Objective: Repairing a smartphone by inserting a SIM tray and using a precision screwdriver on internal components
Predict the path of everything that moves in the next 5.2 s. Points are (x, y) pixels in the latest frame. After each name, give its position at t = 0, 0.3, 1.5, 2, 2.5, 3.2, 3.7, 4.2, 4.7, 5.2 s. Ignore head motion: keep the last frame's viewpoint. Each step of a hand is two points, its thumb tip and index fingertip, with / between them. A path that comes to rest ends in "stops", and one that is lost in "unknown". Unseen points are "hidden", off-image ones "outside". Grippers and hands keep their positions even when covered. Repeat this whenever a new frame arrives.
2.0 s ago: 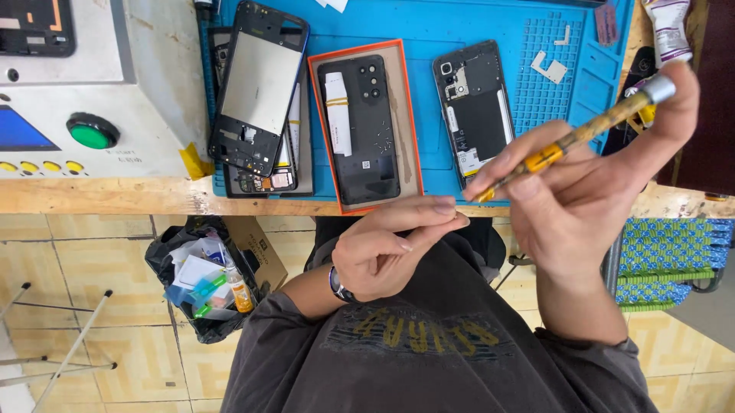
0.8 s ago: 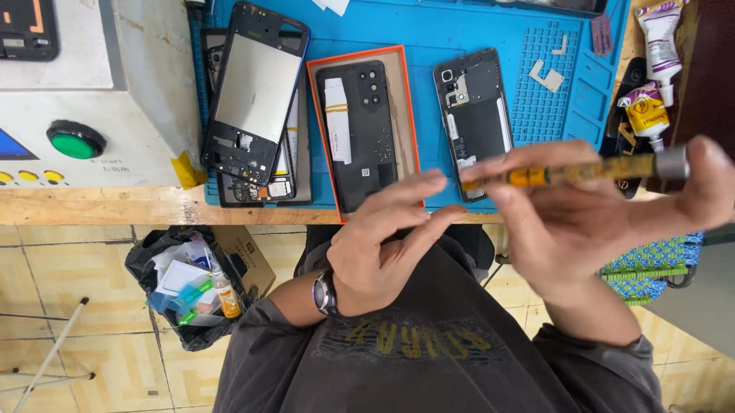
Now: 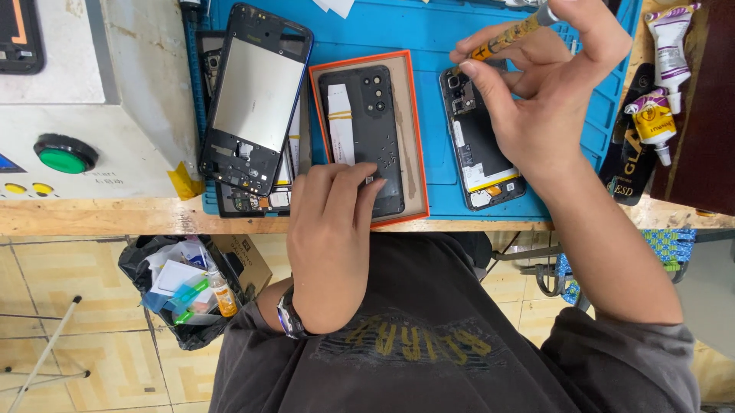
yellow patterned precision screwdriver: (505, 39) (499, 52) (486, 46) (493, 41) (492, 46) (587, 180) (567, 201) (597, 244) (569, 22) (543, 23)
left hand: (376, 185)/(370, 172) (374, 176)/(370, 161) (393, 190)/(390, 202) (436, 231)/(416, 238) (408, 225)/(423, 218) (449, 264)/(386, 261) (457, 268)/(380, 265) (458, 242)/(404, 243) (409, 183)/(390, 189) (374, 167)/(370, 158)
right hand: (468, 56)/(546, 20) (461, 67)/(537, 37) (478, 62)/(526, 27) (454, 63)/(517, 4) (468, 63)/(526, 28) (532, 192)/(707, 132) (523, 218)/(670, 156) (518, 220)/(732, 264) (522, 35)/outside (503, 33)/outside

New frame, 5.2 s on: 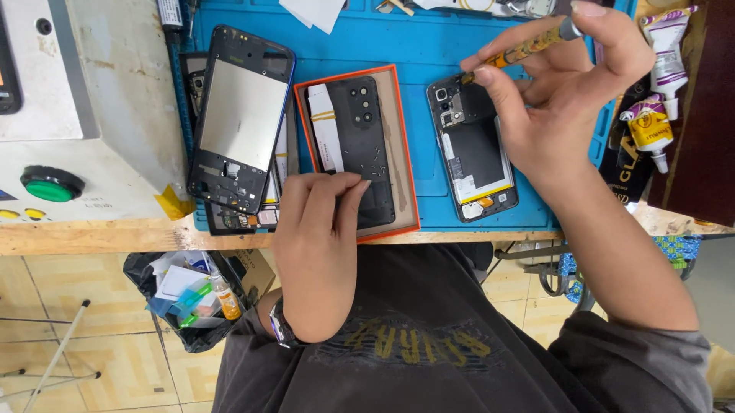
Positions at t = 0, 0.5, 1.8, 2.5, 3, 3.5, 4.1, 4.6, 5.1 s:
yellow patterned precision screwdriver: (520, 52) (510, 67) (508, 52) (494, 48) (649, 198) (612, 238) (592, 283) (605, 58) (550, 33)
left hand: (360, 189)/(355, 180) (358, 161)/(350, 151) (361, 175)/(355, 173) (370, 182)/(368, 178) (456, 287)/(465, 272) (473, 306)/(482, 301) (469, 279)/(488, 261) (443, 204)/(418, 194) (363, 176)/(359, 170)
right hand: (484, 58)/(572, 25) (481, 84)/(563, 45) (480, 64)/(527, 52) (469, 70)/(492, 62) (562, 221)/outside (546, 254)/(727, 206) (531, 265)/(540, 243) (543, 64)/(718, 27) (510, 55)/(607, 8)

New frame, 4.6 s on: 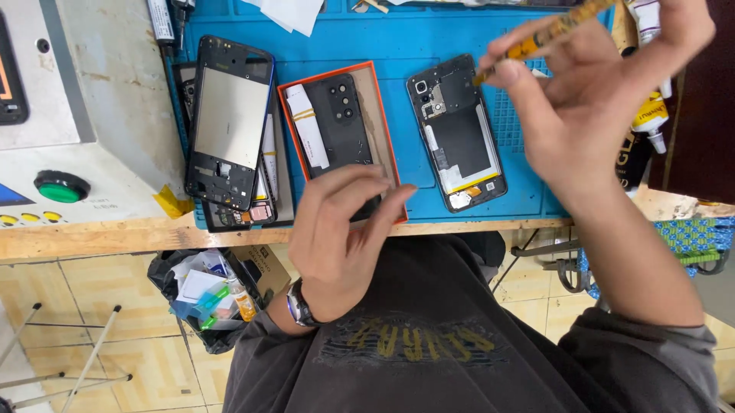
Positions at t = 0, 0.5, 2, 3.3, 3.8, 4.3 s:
yellow patterned precision screwdriver: (549, 34) (500, 16) (485, 35) (576, 189) (572, 224) (598, 240)
left hand: (412, 190)/(382, 180) (339, 168)/(334, 162) (350, 168)/(347, 164) (447, 271)/(389, 295) (458, 286)/(404, 314) (451, 249)/(430, 264)
right hand: (501, 47)/outside (472, 42)/outside (483, 44)/(490, 35) (530, 216)/(682, 129) (528, 241)/(669, 177) (522, 223)/(716, 237)

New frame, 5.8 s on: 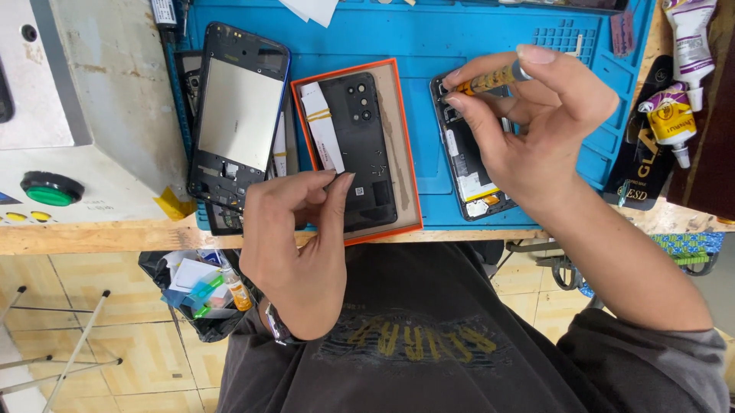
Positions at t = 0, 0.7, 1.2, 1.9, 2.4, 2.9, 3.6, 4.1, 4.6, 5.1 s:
yellow patterned precision screwdriver: (488, 81) (480, 85) (471, 86) (459, 88) (461, 87) (576, 243) (613, 294) (576, 254) (635, 2) (590, 14)
left hand: (344, 178)/(326, 178) (345, 166)/(336, 157) (355, 195)/(353, 198) (404, 246)/(383, 246) (426, 265)/(390, 279) (460, 293)/(414, 322) (465, 281)/(442, 295) (458, 239)/(461, 235) (424, 195)/(406, 192) (415, 182)/(402, 173)
right hand: (455, 92)/(528, 67) (442, 97)/(508, 52) (450, 103)/(501, 61) (438, 97)/(480, 69) (431, 90)/(477, 62) (528, 253)/(693, 207) (542, 265)/outside (522, 248)/(533, 227) (573, 14)/outside (542, 33)/outside

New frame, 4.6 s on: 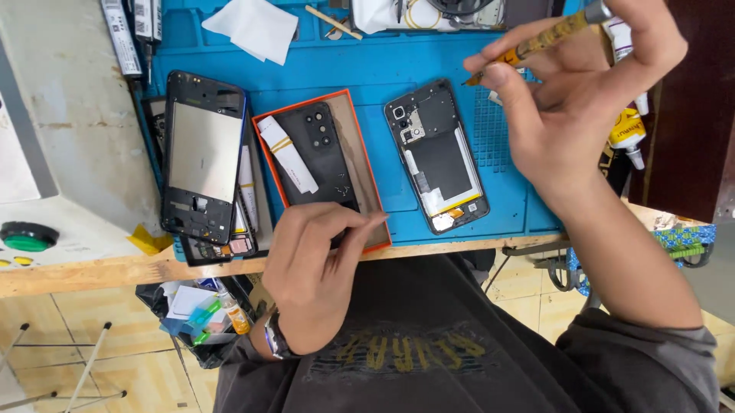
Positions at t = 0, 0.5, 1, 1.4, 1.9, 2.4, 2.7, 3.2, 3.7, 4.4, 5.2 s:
yellow patterned precision screwdriver: (540, 44) (507, 53) (489, 72) (498, 77) (482, 66) (480, 64) (481, 69) (481, 65) (581, 120) (541, 248) (480, 99)
left hand: (382, 221)/(362, 220) (375, 208)/(360, 202) (325, 201)/(319, 200) (328, 211)/(322, 203) (333, 191)/(323, 197) (325, 207)/(319, 209) (330, 213)/(318, 235) (315, 216)/(329, 210) (380, 292)/(327, 312) (430, 314)/(373, 349) (341, 239)/(327, 250)
right hand: (497, 51)/(592, 21) (475, 68)/(550, 33) (460, 79)/(517, 66) (472, 75)/(522, 50) (464, 73)/(495, 80) (455, 79)/(519, 44) (459, 95)/(511, 58) (457, 86)/(481, 74) (519, 108)/(711, 120) (493, 259)/(645, 211) (448, 107)/(531, 87)

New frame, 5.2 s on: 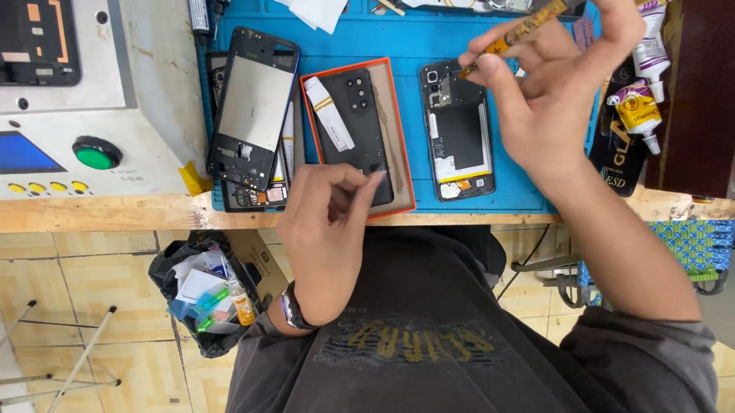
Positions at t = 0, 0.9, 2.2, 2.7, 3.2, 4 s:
yellow patterned precision screwdriver: (519, 33) (470, 59) hidden hidden (491, 85) (585, 231)
left hand: (376, 179)/(364, 184) (361, 168)/(355, 162) (377, 187)/(365, 190) (388, 200)/(395, 205) (440, 228)/(425, 241) (483, 266)/(448, 262)
right hand: (486, 53)/(569, 4) (456, 70)/(494, 26) unknown

